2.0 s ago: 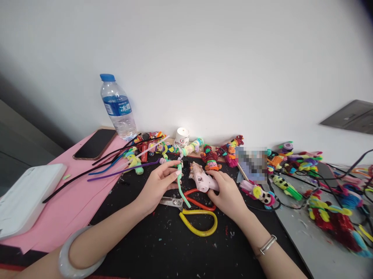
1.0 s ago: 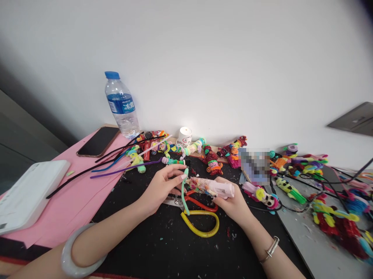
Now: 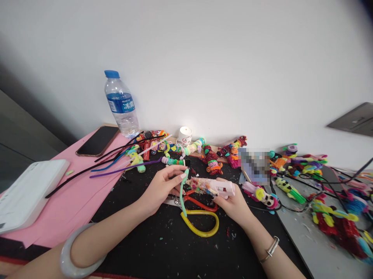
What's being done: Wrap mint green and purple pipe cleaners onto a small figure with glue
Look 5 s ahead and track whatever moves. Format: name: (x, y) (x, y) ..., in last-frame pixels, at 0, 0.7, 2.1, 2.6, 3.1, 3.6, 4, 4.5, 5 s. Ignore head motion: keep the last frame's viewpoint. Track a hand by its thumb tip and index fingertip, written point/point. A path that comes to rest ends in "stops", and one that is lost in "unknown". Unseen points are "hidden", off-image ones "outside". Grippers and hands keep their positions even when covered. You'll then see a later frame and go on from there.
right hand: (213, 195)/(214, 194) (213, 194)/(208, 188) (215, 190)/(211, 189) (214, 196)/(220, 198) (213, 194)/(221, 197) (215, 190)/(217, 190) (215, 189)/(218, 190) (212, 196)/(220, 198) (213, 195)/(220, 196)

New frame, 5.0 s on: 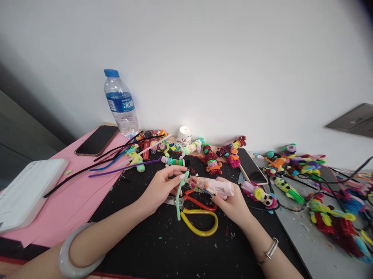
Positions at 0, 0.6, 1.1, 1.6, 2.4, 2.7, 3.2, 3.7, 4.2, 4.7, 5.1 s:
mint green pipe cleaner figure: (179, 191) (179, 192) (180, 184) (184, 190) (192, 193) (192, 199) (194, 205) (198, 196) (197, 193) stops
pale pink hot glue gun: (212, 187) (219, 178) (203, 179) stops
left hand: (187, 175)/(188, 171) (186, 175)/(188, 170) (182, 169)/(181, 165) (187, 177)/(187, 172) (192, 189)/(195, 184) (194, 196)/(196, 192) (196, 202)/(195, 200) (196, 194)/(200, 191) (194, 195)/(200, 194) stops
right hand: (212, 194)/(219, 196) (217, 185)/(217, 185) (212, 191)/(208, 172) (191, 208)/(184, 205) (204, 191)/(206, 195) (204, 189)/(207, 195) (203, 195)/(199, 200) (209, 190)/(204, 195) (211, 191)/(205, 195) (203, 193)/(198, 193) (202, 194)/(198, 195)

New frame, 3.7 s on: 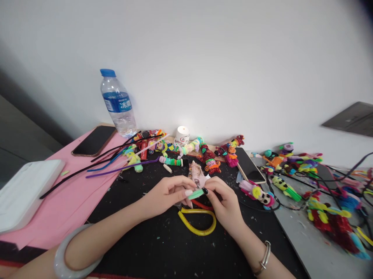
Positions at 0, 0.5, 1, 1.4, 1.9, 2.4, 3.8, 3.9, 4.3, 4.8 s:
mint green pipe cleaner figure: (195, 195) (195, 192) (195, 192) (194, 191) (191, 192) (193, 189) (182, 178) (179, 182) (173, 184) (173, 185)
left hand: (193, 193)/(198, 190) (192, 194)/(197, 193) (191, 192)/(196, 193) (189, 194)/(195, 192) (190, 195)/(193, 194) (188, 188)/(195, 187) (174, 173)/(179, 176) (172, 175)/(178, 180) (167, 175)/(175, 181) (167, 176)/(179, 179)
right hand: (207, 189)/(202, 194) (208, 190)/(202, 194) (201, 192)/(196, 192) (200, 193)/(195, 194) (198, 195)/(194, 197) (205, 193)/(196, 192) (231, 174)/(228, 179) (229, 174)/(226, 179) (227, 176)/(228, 188) (229, 174)/(228, 180)

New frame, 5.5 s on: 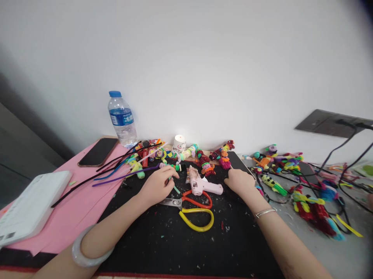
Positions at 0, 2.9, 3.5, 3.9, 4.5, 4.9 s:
long translucent glue stick: hidden (203, 233) (208, 233) (211, 235) (212, 235) (214, 236)
left hand: (171, 179)/(179, 180) (188, 194)/(196, 189) (190, 193)/(195, 189) (190, 193)/(195, 187) (196, 191)/(199, 188) (195, 191)/(199, 188)
right hand: (229, 180)/(229, 178) (204, 267)/(194, 265) (204, 240)/(204, 252) (204, 238)/(205, 250) (202, 234)/(203, 246) (206, 226)/(202, 239)

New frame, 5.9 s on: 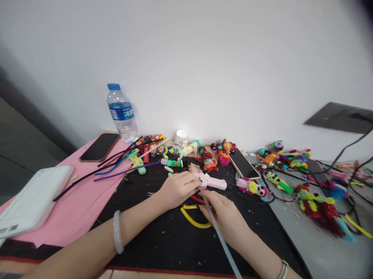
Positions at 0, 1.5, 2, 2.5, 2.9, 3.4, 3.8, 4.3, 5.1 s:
mint green pipe cleaner figure: hidden (176, 180) (183, 167) (184, 171) (182, 170) (186, 174) (185, 173) (184, 170) (187, 171)
pale pink hot glue gun: (205, 179) (219, 171) (223, 172) (222, 172) (222, 172) (223, 171) (224, 171) (223, 172) (214, 180)
long translucent glue stick: (220, 234) (284, 203) (277, 195) (275, 193) (275, 193) (276, 193) (276, 193) (275, 192) (268, 189)
left hand: (198, 188)/(201, 186) (175, 178)/(174, 179) (187, 175)/(184, 171) (190, 179)/(184, 178) (185, 172)/(188, 169) (187, 176)/(188, 177) (188, 177)/(186, 175) (188, 177)/(185, 172) (190, 180)/(187, 173)
right hand: (205, 204)/(199, 196) (217, 179)/(216, 178) (217, 179)/(215, 177) (216, 179)/(214, 179) (215, 180)/(213, 178) (216, 180)/(214, 177) (216, 179)/(215, 174) (216, 180)/(213, 178) (211, 188)/(207, 184)

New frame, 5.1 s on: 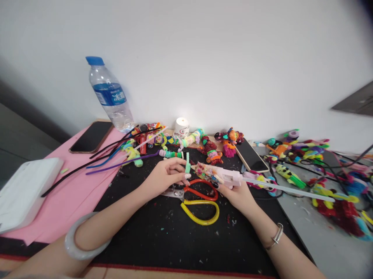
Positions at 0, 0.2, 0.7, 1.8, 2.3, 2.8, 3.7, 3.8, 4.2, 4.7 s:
pale pink hot glue gun: (219, 175) (218, 175) (217, 176) (217, 176) (216, 177) (218, 176) (216, 177) (216, 177) (219, 175) (240, 160)
long translucent glue stick: (286, 189) (286, 190) (286, 190) (287, 187) (285, 186) (286, 187) (284, 185) (284, 185) (289, 189) (292, 213)
right hand: (215, 184)/(211, 180) (215, 184)/(212, 181) (216, 185)/(211, 181) (216, 184)/(212, 184) (214, 185)/(211, 185) (215, 183)/(210, 180) (214, 185)/(211, 185) (214, 185)/(210, 184) (216, 183)/(210, 178) (233, 166)/(230, 160)

